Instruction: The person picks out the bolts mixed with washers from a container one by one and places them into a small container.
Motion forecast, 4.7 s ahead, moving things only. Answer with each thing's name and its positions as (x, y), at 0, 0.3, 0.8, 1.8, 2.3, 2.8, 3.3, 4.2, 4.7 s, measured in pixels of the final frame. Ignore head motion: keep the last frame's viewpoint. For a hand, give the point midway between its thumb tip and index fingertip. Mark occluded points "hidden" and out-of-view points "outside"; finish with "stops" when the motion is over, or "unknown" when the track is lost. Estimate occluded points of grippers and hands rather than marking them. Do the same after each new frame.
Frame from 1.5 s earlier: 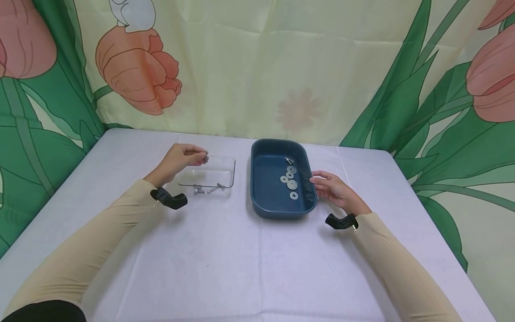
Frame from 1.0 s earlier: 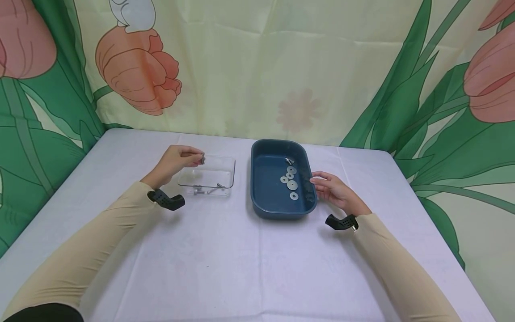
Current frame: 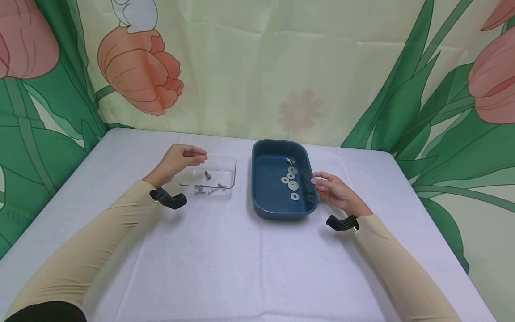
left hand: (207, 156) (209, 156) (232, 155) (274, 153) (284, 153) (294, 154) (299, 155) (294, 156) (295, 163)

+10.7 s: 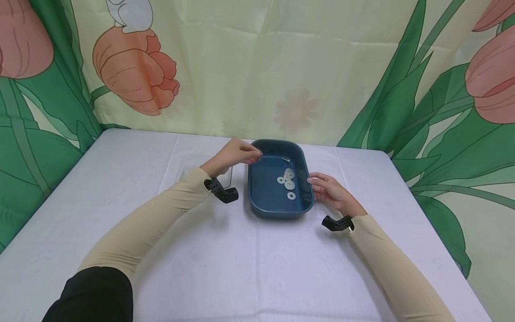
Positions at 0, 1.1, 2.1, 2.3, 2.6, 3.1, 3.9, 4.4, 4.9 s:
short silver bolt: hidden (226, 147) (196, 152) (191, 155) (185, 159) (184, 163) (197, 174) stops
left hand: (263, 156) (228, 144) (196, 151) (192, 154) (187, 158) (185, 161) (187, 161) (191, 158) (208, 154)

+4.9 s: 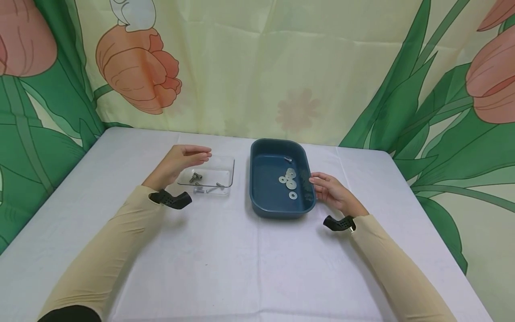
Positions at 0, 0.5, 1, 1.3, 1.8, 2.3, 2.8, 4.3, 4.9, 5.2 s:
left hand: (210, 153) (236, 155) (254, 150) (265, 150) (281, 149) (293, 147) (295, 150) (295, 164) (298, 168) (298, 168)

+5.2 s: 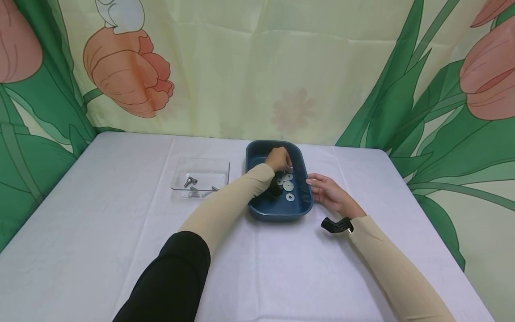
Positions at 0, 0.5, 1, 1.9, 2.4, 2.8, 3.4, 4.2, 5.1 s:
thin silver bolt: hidden hidden hidden hidden hidden hidden (218, 155) (188, 155) (199, 182)
left hand: (294, 169) (296, 169) (297, 165) (293, 157) (277, 159) (254, 156) (220, 156) (189, 152) (185, 156)

